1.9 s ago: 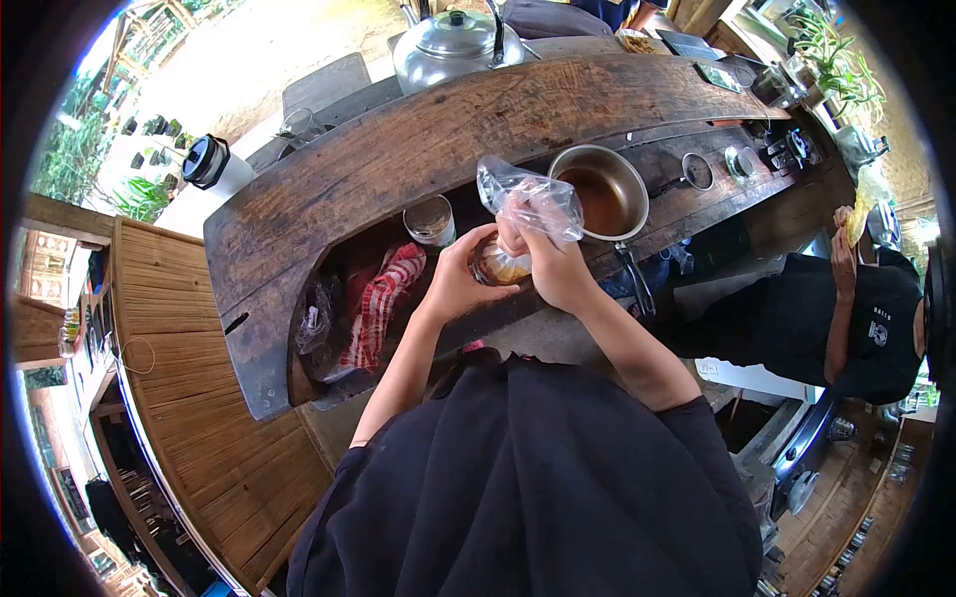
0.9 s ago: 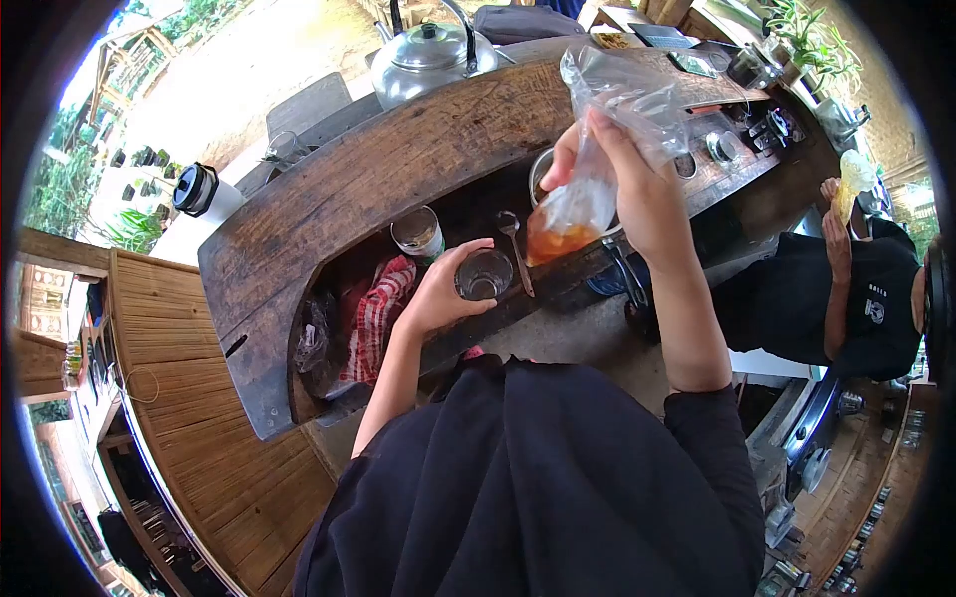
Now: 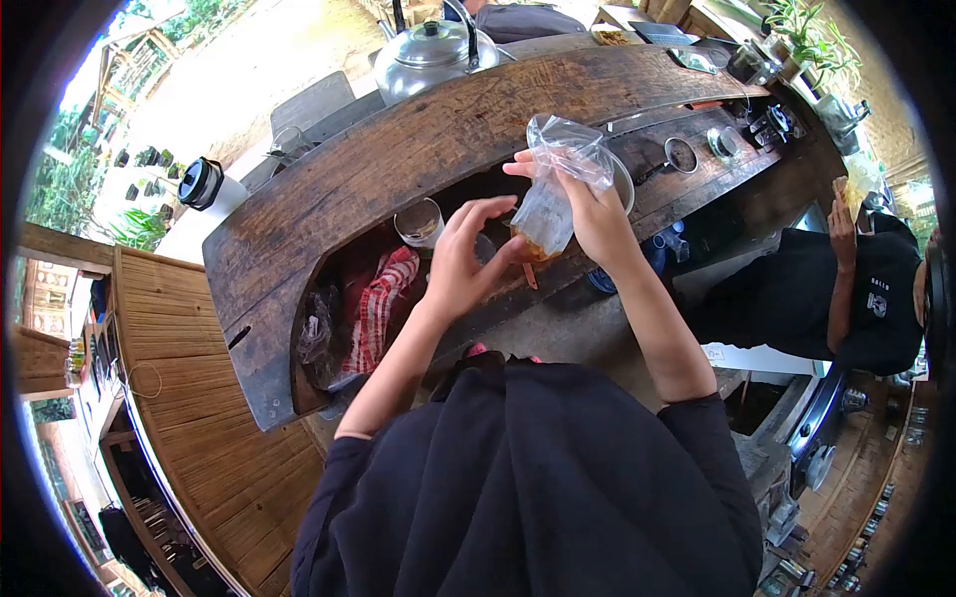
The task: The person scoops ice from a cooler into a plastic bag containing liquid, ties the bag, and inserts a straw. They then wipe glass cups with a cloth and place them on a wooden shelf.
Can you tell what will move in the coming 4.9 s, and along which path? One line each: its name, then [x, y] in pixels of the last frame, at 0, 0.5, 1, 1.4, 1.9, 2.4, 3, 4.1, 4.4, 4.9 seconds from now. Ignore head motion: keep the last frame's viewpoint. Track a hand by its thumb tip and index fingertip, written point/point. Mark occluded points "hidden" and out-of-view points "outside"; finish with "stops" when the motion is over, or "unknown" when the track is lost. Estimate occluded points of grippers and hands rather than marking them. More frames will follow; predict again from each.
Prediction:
clear plastic bag of tea: [553, 191] [553, 174] [536, 169] [554, 155] [530, 142] [523, 117] [459, 110] [347, 27] [327, 14] [319, 27]
left hand: [522, 249]/[506, 202] [527, 161]/[535, 175] [515, 150]/[513, 156] [539, 109]/[544, 134] [475, 75]/[489, 73] [491, 104]/[492, 104] [472, 102]/[427, 130] [304, 124]/[317, 117] [306, 117]/[317, 113] [298, 138]/[309, 134]
right hand: [559, 158]/[525, 157] [580, 177]/[567, 152] [562, 163]/[585, 168] [569, 160]/[569, 149] [549, 141]/[539, 135] [548, 96]/[529, 104] [463, 135]/[457, 112] [339, 6]/[330, 21] outside/[308, 13] [311, 10]/[305, 19]

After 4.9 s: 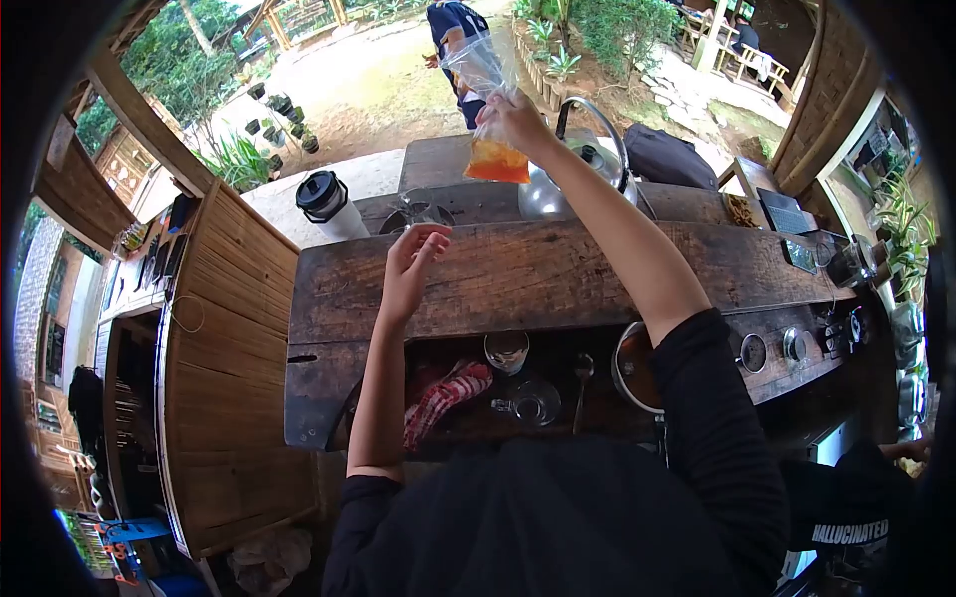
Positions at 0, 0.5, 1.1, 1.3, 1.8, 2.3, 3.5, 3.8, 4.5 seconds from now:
clear plastic bag of tea: [491, 116] [494, 136] [506, 174] [512, 197] [531, 263] [527, 314] [547, 375] stops
left hand: [437, 237]/[447, 234] [441, 237]/[453, 234] [454, 243]/[465, 240] [459, 249]/[470, 247] [482, 275]/[492, 273] [489, 319]/[497, 315] [503, 426]/[501, 407] [499, 425]/[508, 402] [513, 411]/[514, 400]
right hand: [491, 94]/[481, 99] [495, 115]/[485, 125] [509, 156]/[499, 175] [518, 176]/[509, 196] [543, 244]/[528, 265] [541, 306]/[524, 327] [561, 369]/[544, 388] [568, 366]/[550, 385] [564, 374]/[548, 388]

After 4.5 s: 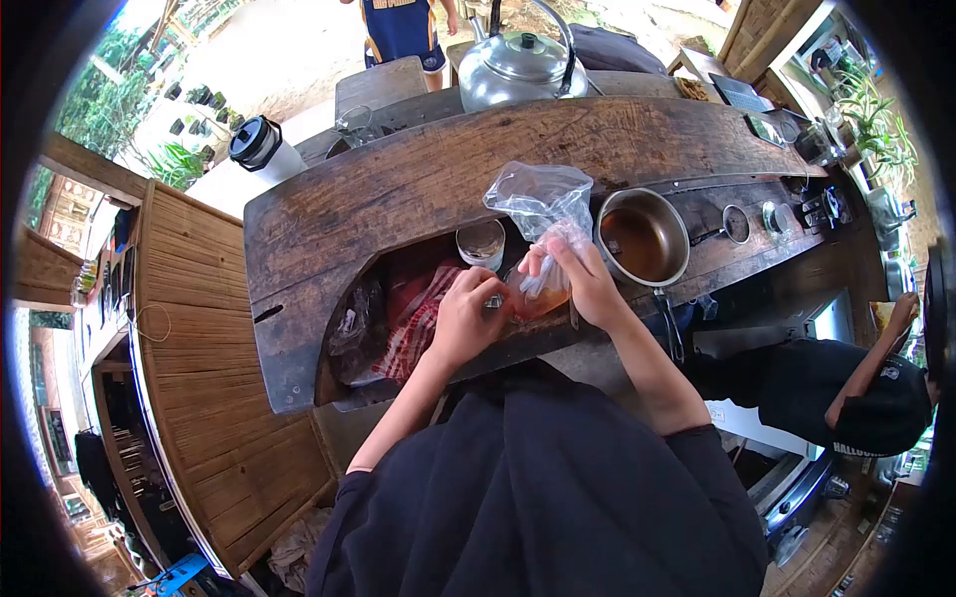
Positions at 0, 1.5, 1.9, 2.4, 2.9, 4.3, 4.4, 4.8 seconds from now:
left hand: [504, 304]/[503, 290] [507, 302]/[505, 276] [514, 315]/[497, 258] [527, 313]/[506, 244] [511, 311]/[499, 278] [519, 309]/[515, 290] stops
right hand: [554, 239]/[540, 261] [552, 250]/[528, 258] [544, 256]/[520, 261] [545, 259]/[526, 258] [553, 263]/[540, 249] [550, 267]/[543, 241] stops

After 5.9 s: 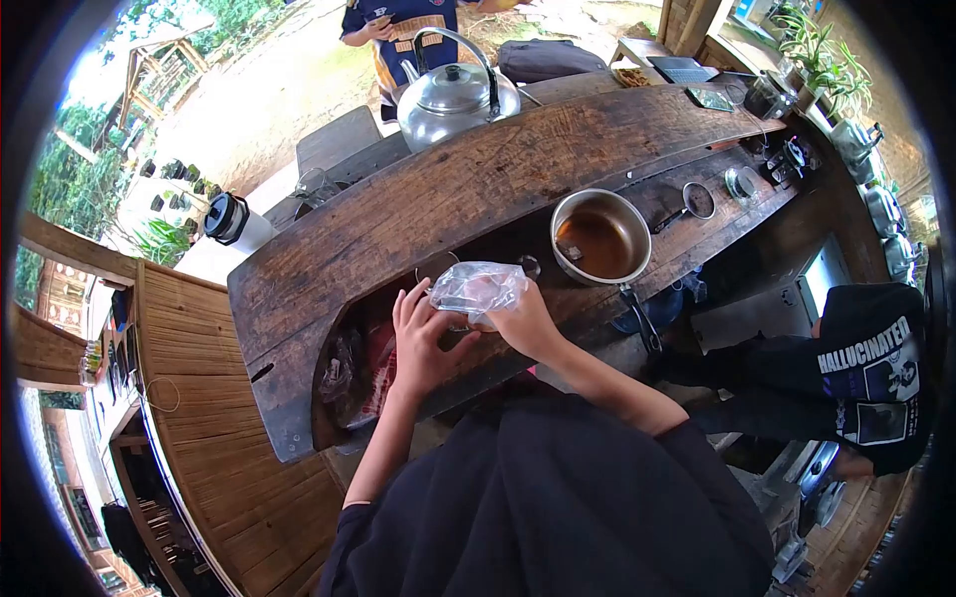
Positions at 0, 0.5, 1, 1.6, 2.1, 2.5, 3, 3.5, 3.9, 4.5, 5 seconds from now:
left hand: [472, 338]/[463, 314] [498, 298]/[496, 279] [485, 305]/[492, 293] [483, 306]/[497, 289] [485, 306]/[491, 281] [493, 310]/[478, 271] [498, 350]/[450, 276] [493, 361]/[438, 289] [489, 376]/[428, 310] [573, 404]/[558, 401] [730, 386]/[717, 386]
right hand: [475, 295]/[474, 282] [487, 326]/[502, 262] [510, 330]/[507, 309] [514, 323]/[504, 285] [512, 326]/[505, 291] [505, 331]/[507, 263] [494, 345]/[510, 260] [493, 351]/[518, 265] [502, 362]/[534, 281] [639, 362]/[664, 357] [758, 359]/[770, 351]

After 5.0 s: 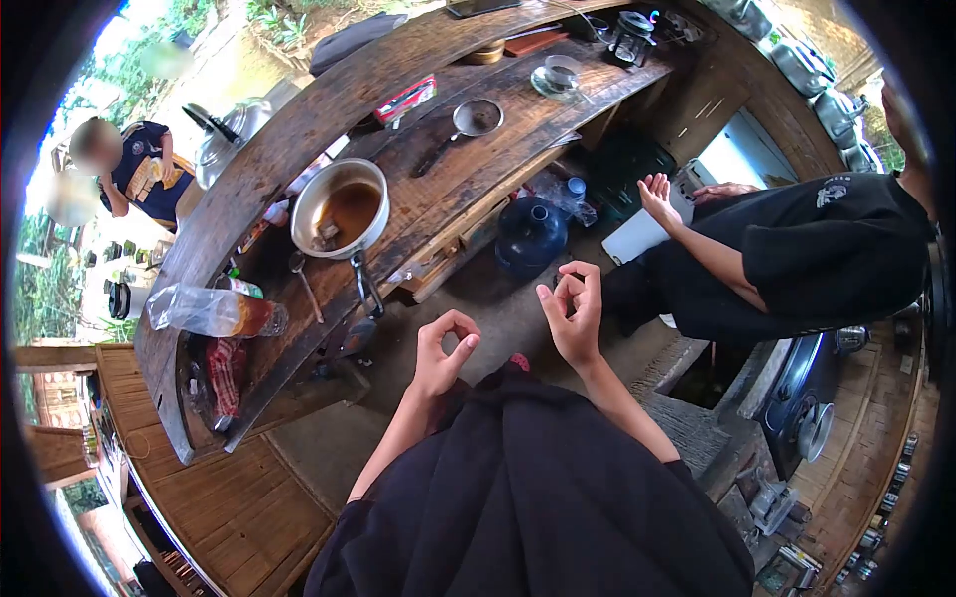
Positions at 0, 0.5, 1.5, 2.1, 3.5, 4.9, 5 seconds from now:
white wrapped straw: hidden hidden hidden [573, 151] [562, 136] [290, 304] [295, 314]
left hand: [480, 336]/[474, 337] [513, 270]/[508, 274] [541, 176]/[536, 166] [522, 170]/[515, 158] [544, 168]/[544, 158] [304, 323]/[299, 321] [318, 313]/[321, 311]
right hand: [541, 287]/[562, 271] [563, 221]/[576, 215] [555, 134]/[553, 137] [579, 142]/[576, 145] [576, 96]/[568, 89] [283, 297]/[276, 286] [313, 265]/[313, 249]

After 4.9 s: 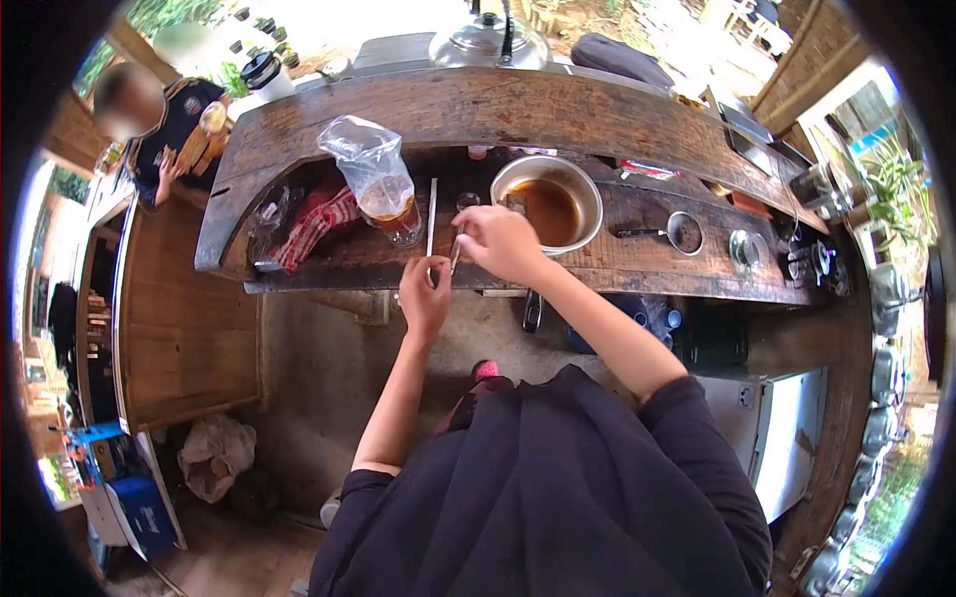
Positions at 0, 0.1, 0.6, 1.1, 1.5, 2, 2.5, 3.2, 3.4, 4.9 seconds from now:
steel saucepan with black handle: [545, 204] [545, 204] [555, 213] [644, 362] [633, 547] outside outside outside outside outside
left hand: [447, 268]/[444, 261] [472, 274]/[473, 273] [528, 283]/[528, 287] [633, 401]/[632, 405] [644, 561]/[639, 562] outside outside/[735, 596] [748, 585]/[747, 583] [751, 584]/[749, 583] outside
right hand: [466, 240]/[464, 223] [520, 244]/[533, 233] [560, 290]/[550, 297] [611, 451]/[599, 452] [570, 577]/[563, 575] outside outside [737, 593]/[732, 591] [736, 585]/[729, 581] outside

